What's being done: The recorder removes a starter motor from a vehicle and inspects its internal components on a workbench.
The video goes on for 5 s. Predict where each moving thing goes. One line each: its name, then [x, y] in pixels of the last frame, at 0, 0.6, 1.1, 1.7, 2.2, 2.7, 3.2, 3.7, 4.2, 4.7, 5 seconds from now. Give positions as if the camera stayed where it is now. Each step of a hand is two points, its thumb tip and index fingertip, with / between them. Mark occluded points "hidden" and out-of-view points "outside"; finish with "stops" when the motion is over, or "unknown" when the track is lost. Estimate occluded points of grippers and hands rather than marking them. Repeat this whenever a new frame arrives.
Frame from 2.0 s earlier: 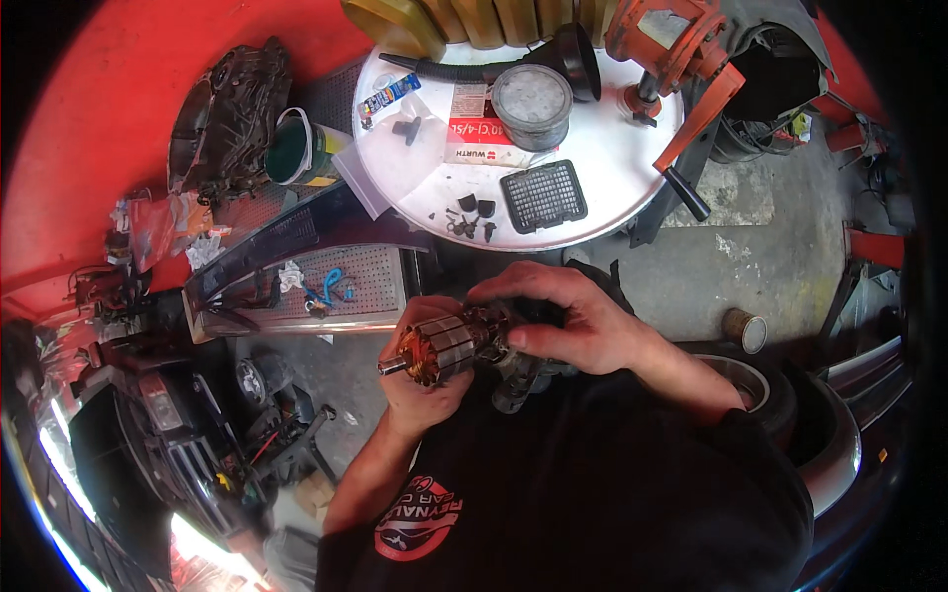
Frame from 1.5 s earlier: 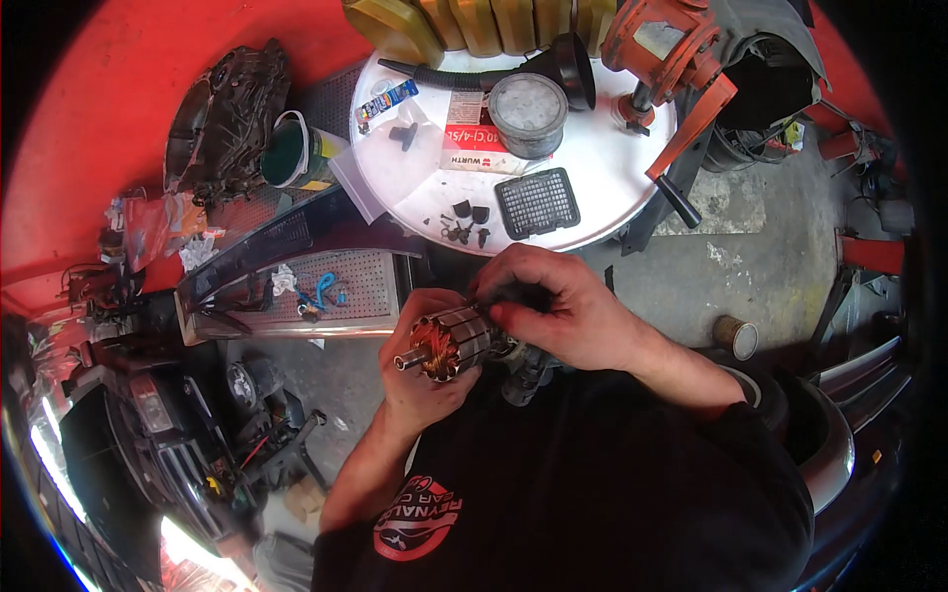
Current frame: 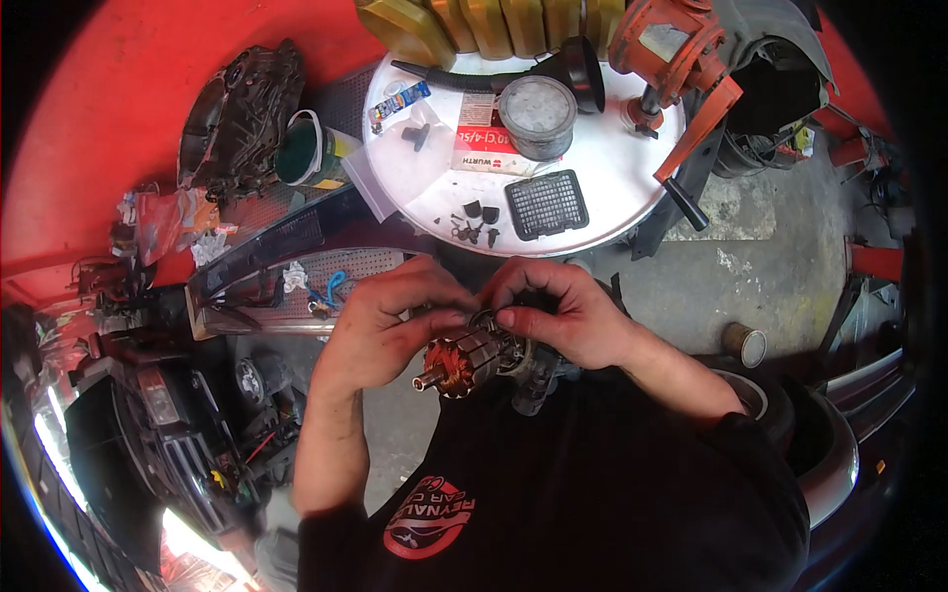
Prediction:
opened electric motor with exposed copper armature: [495, 352] [517, 338] [501, 268] [518, 324] [529, 278] [493, 283] [506, 294] [515, 300] [506, 303] [504, 315] [501, 320]
left hand: [457, 316]/[466, 299] [472, 398]/[456, 289] [522, 344]/[492, 255] [480, 382]/[510, 285] [474, 339]/[453, 312] [495, 318]/[486, 298] [498, 331]/[489, 317] [500, 334]/[497, 325] [505, 334]/[495, 332] [482, 335]/[433, 257] [483, 344]/[436, 254]
right hand: [500, 323]/[492, 315] [547, 316]/[538, 297] [596, 275]/[572, 231] [523, 249]/[486, 276] [551, 217]/[487, 237] [527, 238]/[490, 250] [534, 277]/[505, 265] [534, 293]/[502, 271] [519, 293]/[508, 285] [519, 281]/[501, 286] [518, 279]/[498, 291]

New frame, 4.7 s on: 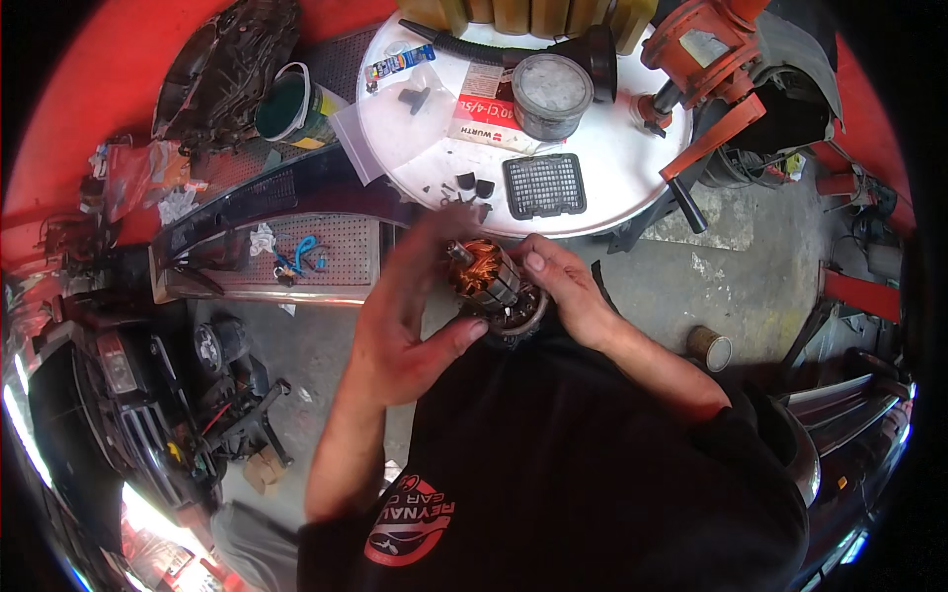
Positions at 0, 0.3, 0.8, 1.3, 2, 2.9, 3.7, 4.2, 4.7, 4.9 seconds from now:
opened electric motor with exposed copper armature: [501, 295] [497, 299] [489, 303] [486, 304] [480, 297] [478, 302] [492, 290] [429, 282] [415, 268] [429, 267]
left hand: [488, 314]/[441, 221] [489, 323]/[449, 217] [472, 319]/[467, 254] [444, 312]/[431, 249] [446, 314]/[439, 231] [426, 315]/[418, 249] [459, 318]/[450, 265] [397, 258]/[387, 273] [377, 247]/[394, 217] [389, 252]/[398, 231]
right hand: [523, 259]/[499, 263] [521, 258]/[495, 268] [504, 272]/[489, 274] [501, 273]/[487, 272] [494, 268]/[482, 271] [490, 271]/[477, 271] [508, 257]/[518, 263] [459, 255]/[468, 254] [451, 248]/[460, 256] [455, 239]/[464, 245]

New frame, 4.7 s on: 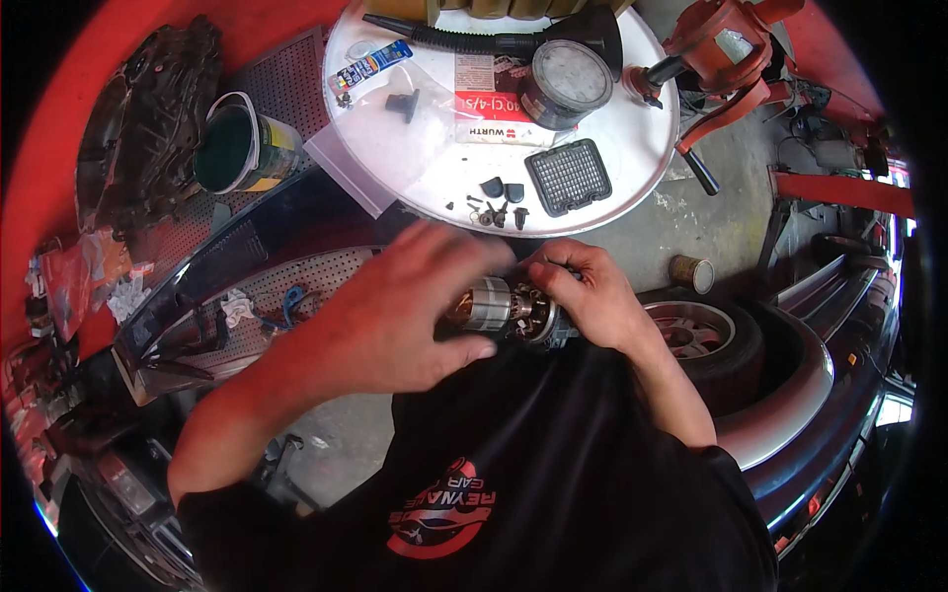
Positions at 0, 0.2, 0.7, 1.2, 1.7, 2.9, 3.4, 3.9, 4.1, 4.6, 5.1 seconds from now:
opened electric motor with exposed copper armature: [512, 308] [516, 300] [533, 275] [515, 285] [511, 298] [514, 284] [528, 285] [526, 289] [532, 292] [534, 296] [531, 301]
left hand: [495, 304]/[491, 260] [483, 300]/[468, 269] [501, 294]/[498, 231] [499, 313]/[491, 272] [487, 300]/[490, 269] [479, 324]/[469, 247] [485, 305]/[480, 259] [491, 325]/[483, 251] [498, 317]/[490, 262] [502, 322]/[492, 278] [495, 326]/[505, 275]
right hand: [531, 272]/[527, 275] [532, 262]/[528, 263] [536, 238]/[531, 242] [533, 230]/[539, 258] [526, 247]/[538, 260] [537, 241]/[538, 249] [549, 239]/[547, 253] [549, 248]/[546, 253] [553, 245]/[546, 256] [553, 247]/[541, 265] [547, 250]/[535, 272]

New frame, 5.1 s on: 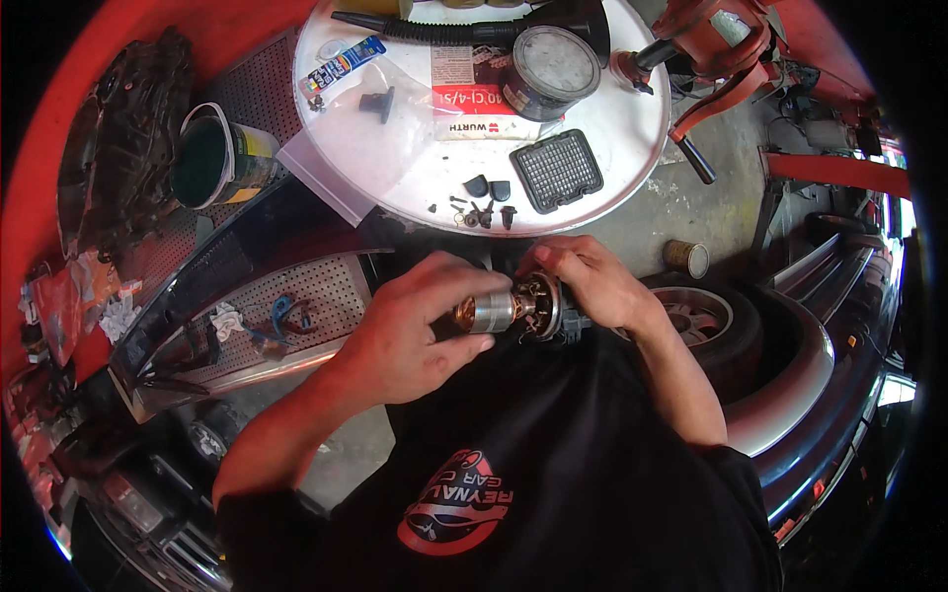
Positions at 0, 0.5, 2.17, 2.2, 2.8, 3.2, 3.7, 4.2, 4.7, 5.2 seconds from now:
opened electric motor with exposed copper armature: [521, 308] [515, 307] [593, 240] [595, 236] [589, 231] [582, 237] [578, 233] [574, 211] [594, 225] [610, 215]
left hand: [484, 339]/[492, 284] [490, 291]/[482, 269] [589, 203]/[542, 104] [591, 201]/[543, 98] [543, 155]/[547, 61] [583, 192]/[565, 77] [621, 204]/[578, 130] [590, 153]/[548, 106] [561, 165]/[526, 88] [619, 167]/[579, 90]
right hand: [536, 251]/[526, 274] [522, 254]/[520, 270] [593, 181]/[544, 192] [601, 178]/[550, 186] [580, 190]/[540, 187] [580, 186]/[544, 172] [568, 183]/[537, 178] [612, 170]/[537, 180] [644, 249]/[564, 221] [657, 225]/[572, 213]

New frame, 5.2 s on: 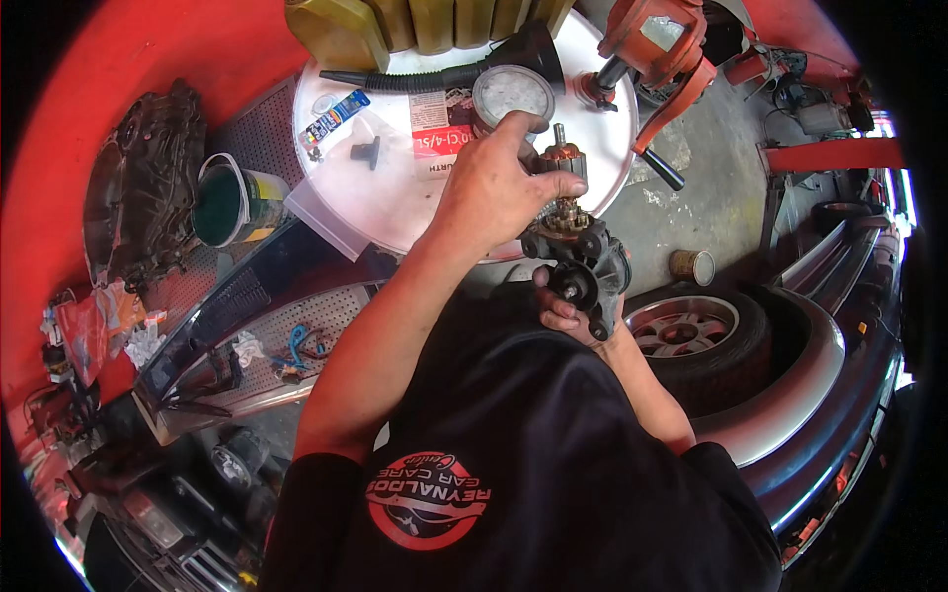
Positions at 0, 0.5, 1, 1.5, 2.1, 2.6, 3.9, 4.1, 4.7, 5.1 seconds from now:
opened electric motor with exposed copper armature: [570, 234] [567, 239] [552, 248] [543, 257] [520, 275] [530, 282] [566, 221] [557, 224] [546, 274] [536, 266]
left hand: [570, 190]/[530, 124] [543, 179]/[516, 127] [510, 181]/[492, 130] [520, 239]/[511, 155] [463, 223]/[455, 178] [483, 265]/[484, 209] [577, 286]/[532, 188] [562, 287]/[534, 212] [529, 322]/[518, 218] [502, 305]/[491, 219]
right hand: [622, 237]/[537, 236] [631, 240]/[548, 270] [606, 250]/[525, 255] [586, 264]/[519, 241] [569, 284]/[516, 262] [565, 287]/[519, 270] [576, 299]/[574, 215] [562, 320]/[575, 216] [550, 351]/[559, 247] [545, 330]/[552, 251]

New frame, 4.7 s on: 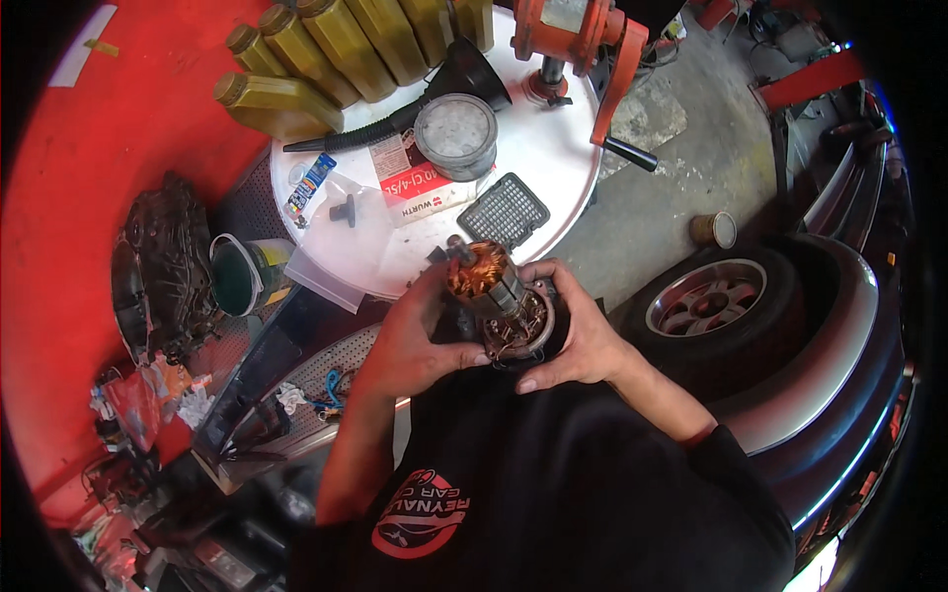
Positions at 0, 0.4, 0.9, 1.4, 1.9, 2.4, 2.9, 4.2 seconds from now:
left hand: [490, 358]/[470, 257] [464, 346]/[429, 275] [489, 342]/[484, 325] [488, 344]/[484, 327] [478, 332]/[472, 324] [461, 332]/[444, 305] [478, 329]/[474, 308] [494, 333]/[489, 316]
right hand: [517, 381]/[516, 276] [508, 362]/[510, 281] [497, 368]/[518, 284] [499, 369]/[528, 290] [500, 364]/[532, 289] [504, 362]/[536, 287] stops

